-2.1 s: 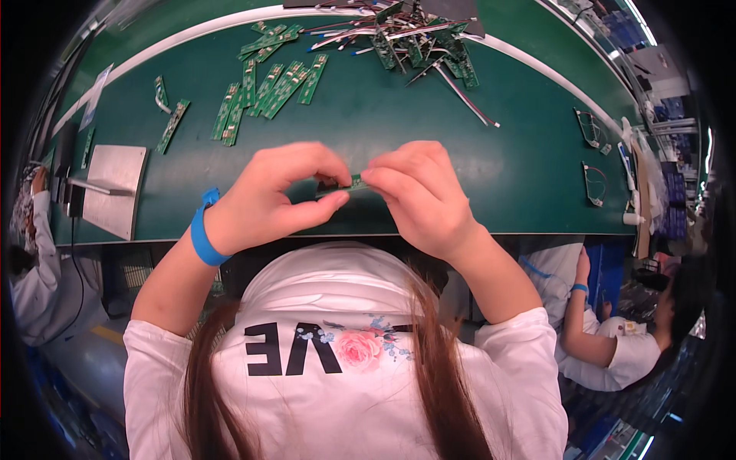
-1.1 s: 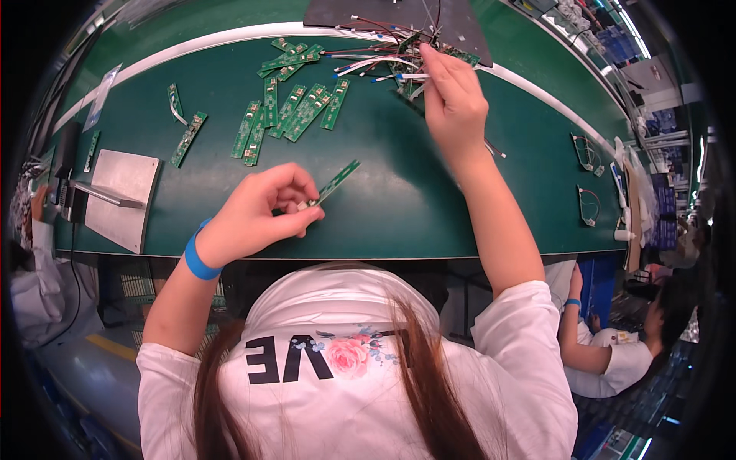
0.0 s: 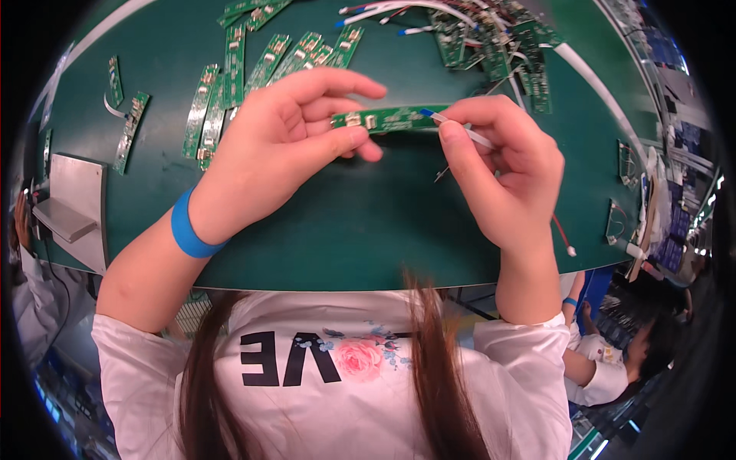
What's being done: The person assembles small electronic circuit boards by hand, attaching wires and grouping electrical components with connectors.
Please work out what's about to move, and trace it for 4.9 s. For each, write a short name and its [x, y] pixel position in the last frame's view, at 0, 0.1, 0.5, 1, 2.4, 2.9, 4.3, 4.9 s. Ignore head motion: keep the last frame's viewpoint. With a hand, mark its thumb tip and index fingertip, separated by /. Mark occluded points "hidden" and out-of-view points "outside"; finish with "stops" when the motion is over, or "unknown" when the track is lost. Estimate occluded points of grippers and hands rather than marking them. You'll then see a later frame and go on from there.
long green circuit board with white socket: [389, 118] [397, 122] [375, 135] [376, 134] [384, 138] [382, 139] [376, 134] [376, 130]
left hand: [364, 131]/[380, 99] [361, 136]/[380, 103] [351, 136]/[369, 115] [352, 131]/[369, 113] [370, 139]/[381, 127] [367, 142]/[379, 129] [369, 140]/[382, 126] [374, 142]/[392, 121]
right hand: [443, 133]/[447, 130] [431, 146]/[431, 129] [423, 142]/[423, 134] [407, 139]/[410, 136] [408, 138]/[415, 134] [411, 139]/[417, 137] unknown

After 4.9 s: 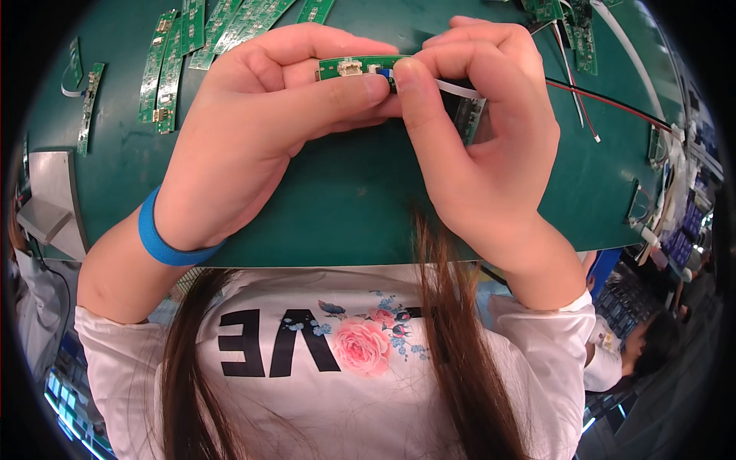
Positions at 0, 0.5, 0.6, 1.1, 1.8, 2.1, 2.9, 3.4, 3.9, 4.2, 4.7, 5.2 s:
long green circuit board with white socket: [374, 70] [386, 61] [383, 62] [369, 45] [373, 49] [385, 63] [604, 91] stops
green board with ribbon cable and red-black wire: [467, 117] [455, 113] [449, 108] [468, 134] hidden hidden [623, 144] stops
long green circuit board with white socket: [255, 22] [255, 22] [255, 22] [255, 22] [255, 22] [255, 22] outside [441, 2] [432, 126] [433, 131] [432, 127] [447, 123]
left hand: [359, 79]/[389, 53] [345, 76]/[366, 42] [348, 77]/[365, 35] [361, 58]/[381, 45] [392, 77]/[421, 13] [377, 85]/[411, 40] [270, 1]/outside outside [363, 143]/[395, 124] [361, 164]/[383, 144] [377, 152]/[399, 119] [387, 153]/[412, 119]
right hand: [400, 77]/[409, 75] [592, 81]/[665, 101] [527, 36]/[558, 6] [617, 87]/[525, 33] [452, 66]/[466, 51] [456, 83]/[471, 67] [639, 87]/[657, 90] [435, 53]/[433, 28] [448, 113]/[418, 125] [453, 92]/[437, 91] outside unknown

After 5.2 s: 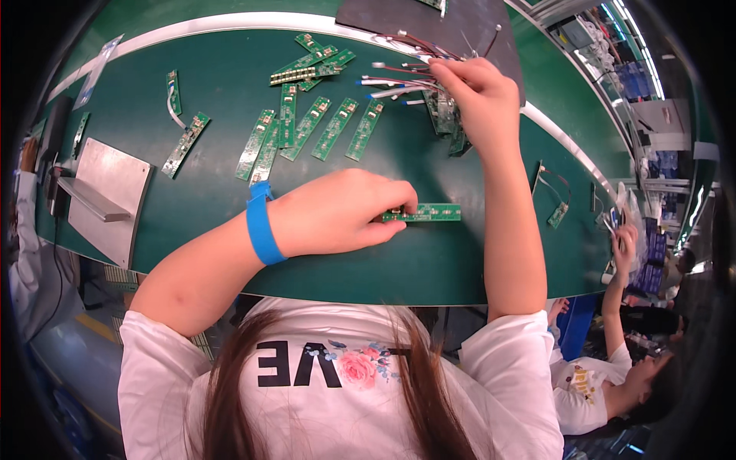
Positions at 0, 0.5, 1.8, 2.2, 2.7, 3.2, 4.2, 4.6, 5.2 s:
long green circuit board with white socket: [420, 213] [409, 175] [390, 177] [391, 178] [391, 180] [386, 173] [388, 164] [377, 164] [368, 151]
green board with ribbon cable and red-black wire: [458, 132] [462, 201] [408, 205] [408, 205] [405, 212] [403, 214] [394, 203] [416, 225] [415, 228]
left hand: [391, 229]/[403, 212] [391, 193]/[395, 175] [375, 180]/[388, 164] [377, 183]/[389, 165] [381, 186]/[393, 167] [382, 182]/[396, 165] [375, 162]/[390, 148] [375, 173]/[391, 166] [375, 167]/[386, 156]
right hand: [432, 73]/[431, 68] [467, 147]/[453, 133] [414, 189]/[415, 187] [412, 191]/[416, 185] [410, 194]/[410, 189] [406, 186]/[409, 181] [423, 155]/[432, 141] [389, 189]/[399, 171] [390, 176]/[397, 167]

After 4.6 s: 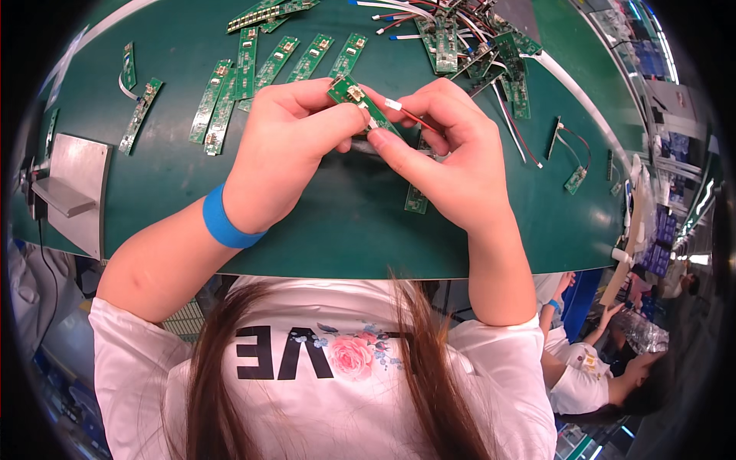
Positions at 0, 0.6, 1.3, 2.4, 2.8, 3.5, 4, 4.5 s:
long green circuit board with white socket: [366, 109] [354, 95] [360, 96] [551, 131] [531, 115] stops
green board with ribbon cable and red-black wire: [419, 184] [415, 189] [439, 162] [552, 165] [559, 159] stops
long green circuit board with white socket: [308, 60] [308, 60] [308, 60] [297, 50] [355, 89] [394, 182] [370, 199] [389, 174]
left hand: [361, 117]/[383, 108] [361, 109]/[377, 97] [351, 119]/[365, 73] [307, 50]/[298, 34] [352, 60]/[333, 25] [355, 189]/[369, 170] [348, 212]/[365, 197] [356, 197]/[372, 163]
right hand: [381, 137]/[394, 115] [383, 121]/[392, 111] [398, 117]/[394, 104] [562, 115]/[566, 112] [382, 107]/[386, 92] [401, 168]/[417, 194] [386, 187]/[391, 199] [393, 48]/[396, 40]

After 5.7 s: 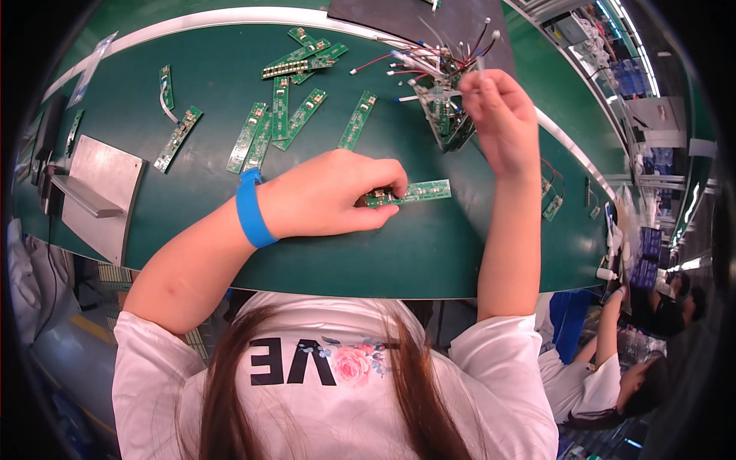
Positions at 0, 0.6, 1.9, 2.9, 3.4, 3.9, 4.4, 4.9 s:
long green circuit board with white socket: [406, 193] [402, 173] [390, 176] [389, 168] [384, 159] [364, 128] [369, 138] [384, 156]
green board with ribbon cable and red-black wire: [462, 130] [432, 179] [423, 173] [420, 171] [425, 170] [408, 201] [410, 199] hidden
left hand: [385, 214]/[392, 196] [384, 186]/[390, 168] [378, 178]/[394, 167] [380, 174]/[398, 161] [382, 168]/[395, 158] [372, 135]/[381, 125] [366, 153]/[377, 106] [366, 163]/[389, 131]
right hand: [480, 79]/[470, 83] [437, 173]/[438, 170] [413, 181]/[417, 180] [409, 182]/[410, 179] [397, 182]/[409, 169] [448, 132]/[432, 118] [394, 158]/[403, 152] [406, 168]/[411, 158]

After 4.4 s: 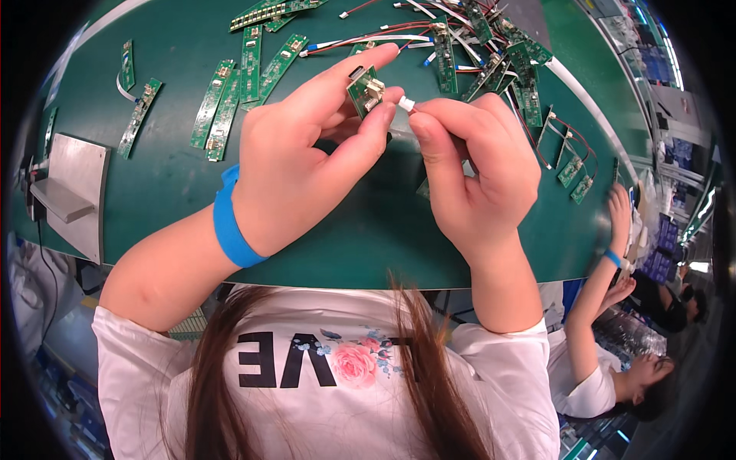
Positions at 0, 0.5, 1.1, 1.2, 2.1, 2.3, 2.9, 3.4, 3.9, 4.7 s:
long green circuit board with white socket: [365, 91] [383, 115] [382, 120] [381, 122] [384, 127] [399, 131] [497, 208] [570, 168] [594, 163] [594, 163]
green board with ribbon cable and red-black wire: [428, 184] hidden hidden hidden [501, 121] [504, 115] [514, 220] [556, 228] [589, 216] [589, 216]
long green circuit board with white socket: [360, 49] [360, 49] [360, 49] [360, 49] [360, 49] [360, 49] [360, 49] [360, 49] [412, 93] [519, 103]
left hand: [365, 114]/[379, 50] [365, 129]/[397, 84] [366, 137]/[397, 107] [370, 138]/[396, 114] [365, 145]/[393, 115] [376, 148]/[404, 123] [444, 200]/[475, 149] [383, 85]/[390, 53] [374, 93]/[374, 56] [419, 152]/[424, 110]
right hand: [404, 121]/[418, 113] [421, 136]/[429, 122] [425, 148]/[433, 134] [424, 151]/[435, 133] [424, 155]/[430, 142] [426, 161]/[435, 142] [539, 201]/[543, 191] [588, 186]/[585, 188] [491, 153]/[501, 138] [509, 126]/[484, 106]

